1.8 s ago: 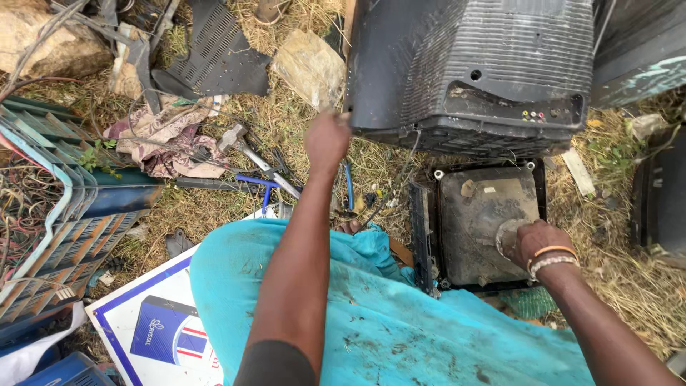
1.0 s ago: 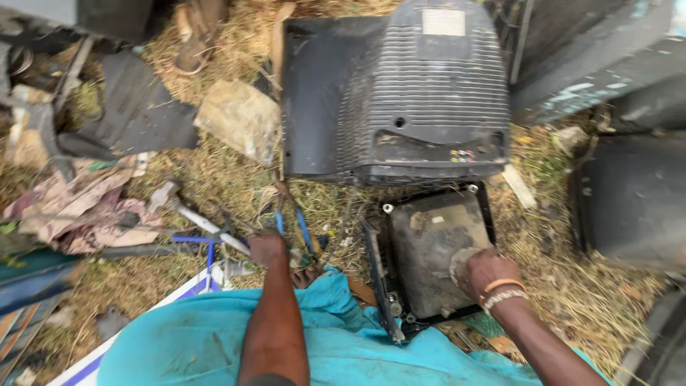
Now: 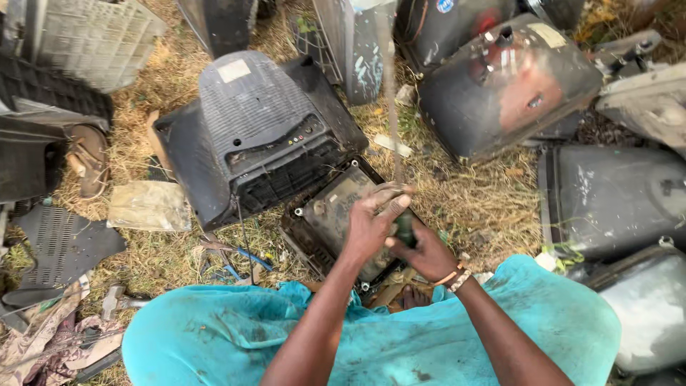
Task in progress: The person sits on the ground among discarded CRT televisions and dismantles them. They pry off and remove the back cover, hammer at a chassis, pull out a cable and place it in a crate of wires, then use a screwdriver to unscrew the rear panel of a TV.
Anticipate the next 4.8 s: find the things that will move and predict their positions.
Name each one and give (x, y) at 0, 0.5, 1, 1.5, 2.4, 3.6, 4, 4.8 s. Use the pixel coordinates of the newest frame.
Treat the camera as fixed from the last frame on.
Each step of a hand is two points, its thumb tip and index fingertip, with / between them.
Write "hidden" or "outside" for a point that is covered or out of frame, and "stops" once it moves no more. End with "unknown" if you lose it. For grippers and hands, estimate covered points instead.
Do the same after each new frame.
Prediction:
long green-handled screwdriver: (396, 155) (419, 227) (400, 242) (369, 252) (370, 248) (398, 227) (416, 218) (446, 227)
small dusty CRT picture tube: (345, 218) (345, 218) (345, 218) (345, 218) (362, 217) (366, 218) (367, 217) (361, 220)
black plastic TV front frame: (307, 242) (307, 242) (307, 242) (314, 260) (329, 252) (335, 252) (334, 249) (323, 252)
dusty deflection yoke coil: (371, 218) (371, 218) (371, 218) (371, 218) (388, 204) (397, 200) (396, 200) (379, 210)
small CRT neck with electron gun: hidden (377, 213) (377, 213) (377, 213) (404, 195) (417, 187) (415, 191) (390, 206)
left hand: (398, 200)/(399, 188) (383, 231)/(361, 205) (353, 214)/(340, 203) (303, 230)/(283, 241) (333, 232)/(304, 231) (322, 212)/(316, 222) (317, 214)/(310, 222) (302, 226)/(296, 236)
right hand: (389, 245)/(394, 225) (436, 267)/(436, 275) (415, 296)/(415, 306) (394, 313)/(405, 307) (422, 299)/(440, 292) (446, 282)/(465, 279) (445, 282)/(466, 285) (436, 278)/(441, 296)

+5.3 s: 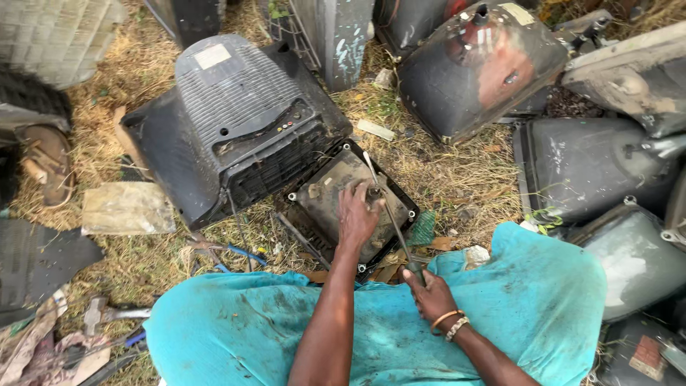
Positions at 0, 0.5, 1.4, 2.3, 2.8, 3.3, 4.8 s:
long green-handled screwdriver: (393, 222) (426, 210) (379, 215) hidden hidden hidden (432, 164)
black plastic TV front frame: (309, 234) (309, 234) (326, 244) (311, 245) stops
dusty deflection yoke coil: (370, 197) (370, 197) (352, 191) (346, 217) (346, 217) (346, 217) (396, 189)
small CRT neck with electron gun: (374, 193) (354, 179) (329, 161) outside hidden hidden hidden
left hand: (379, 203)/(368, 185) (368, 183)/(362, 177) (343, 158)/(339, 144) (324, 164)/(313, 156) outside (145, 296)/(122, 290) (368, 185)/(356, 172)
right hand: (409, 268)/(415, 285) (421, 259)/(423, 279) (391, 265)/(399, 283) (372, 193)/(374, 198) unknown

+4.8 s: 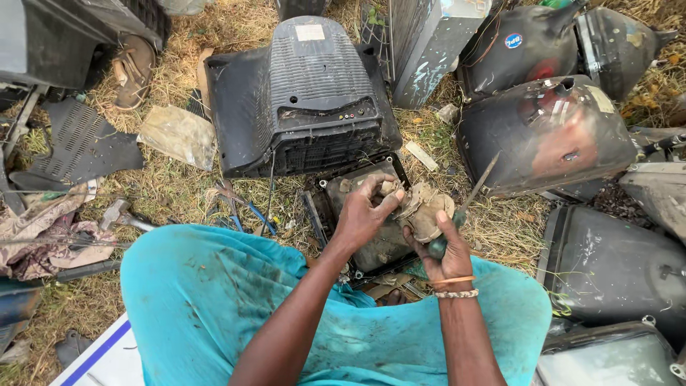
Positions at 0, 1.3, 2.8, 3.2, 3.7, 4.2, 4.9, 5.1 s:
long green-handled screwdriver: (467, 203) (449, 210) hidden hidden (88, 296) (69, 378) hidden hidden
dusty deflection yoke coil: (424, 211) (421, 216) outside hidden hidden hidden hidden hidden
left hand: (401, 197)/(394, 181) (405, 209)/(386, 174) outside outside (96, 301)/(110, 269) (102, 365)/(111, 365) (79, 245)/(77, 232) (305, 218)/(292, 202)

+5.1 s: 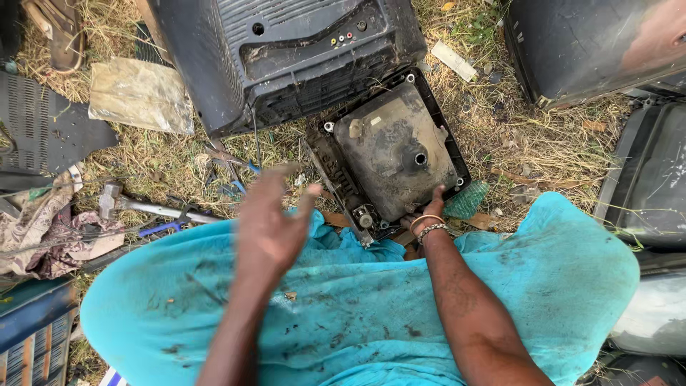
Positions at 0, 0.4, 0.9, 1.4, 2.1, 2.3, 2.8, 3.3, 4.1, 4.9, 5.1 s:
small dusty CRT picture tube: (394, 150) (394, 150) (394, 150) (394, 150) (394, 150) (394, 150) (394, 150) (394, 150) (418, 145) (430, 120) (445, 119)
black plastic TV front frame: (343, 179) (343, 179) (342, 180) (345, 186) (346, 187) (350, 185) (349, 182) (350, 181) (368, 165) (381, 145) (390, 148)
left hand: (308, 198)/(289, 177) (350, 209)/(327, 198) (343, 193)/(326, 191) (354, 187)/(335, 185) (357, 198)/(341, 195) (357, 193)/(343, 191) (359, 193)/(339, 185) (369, 211)/(345, 209) (404, 186)/(390, 193) (432, 163)/(420, 172) (457, 179)/(448, 168)
right hand: (445, 176)/(415, 197) (443, 168)/(420, 172) (457, 141)/(469, 148) (339, 150)/(334, 123) (342, 130)/(338, 121) (343, 136)/(340, 115) (342, 129)/(337, 117) (447, 203)/(452, 200) (510, 248)/(509, 238) (433, 169)/(462, 141) (397, 151)/(426, 137)

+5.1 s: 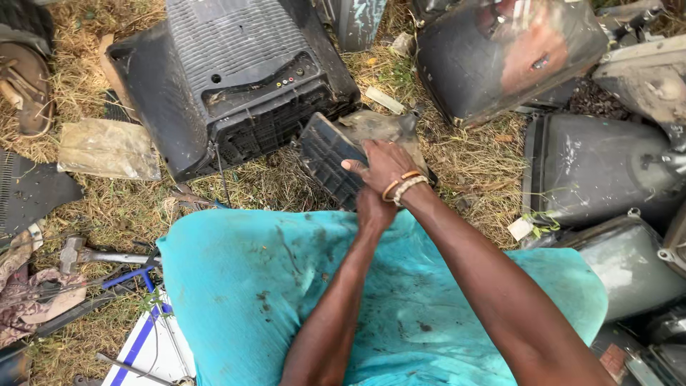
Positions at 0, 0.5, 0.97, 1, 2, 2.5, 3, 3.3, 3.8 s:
small dusty CRT picture tube: (381, 139) (381, 141) (383, 137) (385, 136) (400, 123) (394, 180) (388, 170) (393, 163) (387, 157)
black plastic TV front frame: (338, 164) (339, 172) (348, 172) (350, 172) (402, 164) (417, 172) (432, 148) (432, 147) (449, 162)
left hand: (400, 188)/(392, 181) (404, 234)/(391, 212) (379, 292)/(375, 289) (378, 292)/(373, 288) (420, 204)/(410, 203) (454, 235)/(431, 219) (337, 177)/(338, 173) (331, 192)/(332, 192) (344, 202)/(343, 202)
right hand: (343, 165)/(366, 152) (341, 151)/(352, 151) (360, 149)/(359, 141) (365, 150)/(361, 141) (408, 137)/(429, 136) (414, 140)/(429, 130) (434, 94)/(454, 89) (443, 96)/(459, 95) (473, 122)/(485, 121)

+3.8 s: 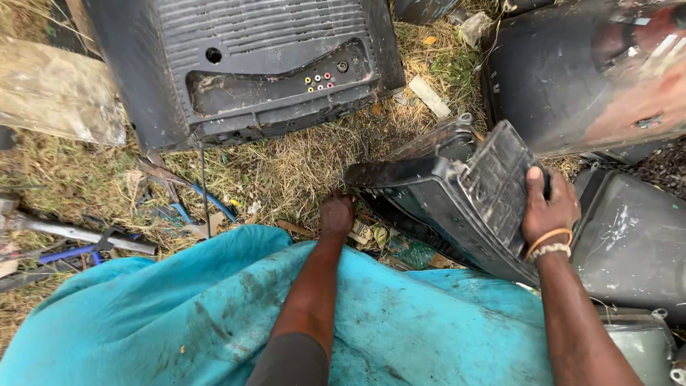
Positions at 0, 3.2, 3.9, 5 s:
black plastic TV front frame: (485, 204) (456, 177) (459, 211) outside
left hand: (347, 202)/(345, 200) outside (182, 376)/(183, 314) (211, 101)/(189, 72)
right hand: (535, 172)/(545, 169) (455, 182)/(494, 160) (542, 259)/(563, 248) (385, 317)/(395, 296)

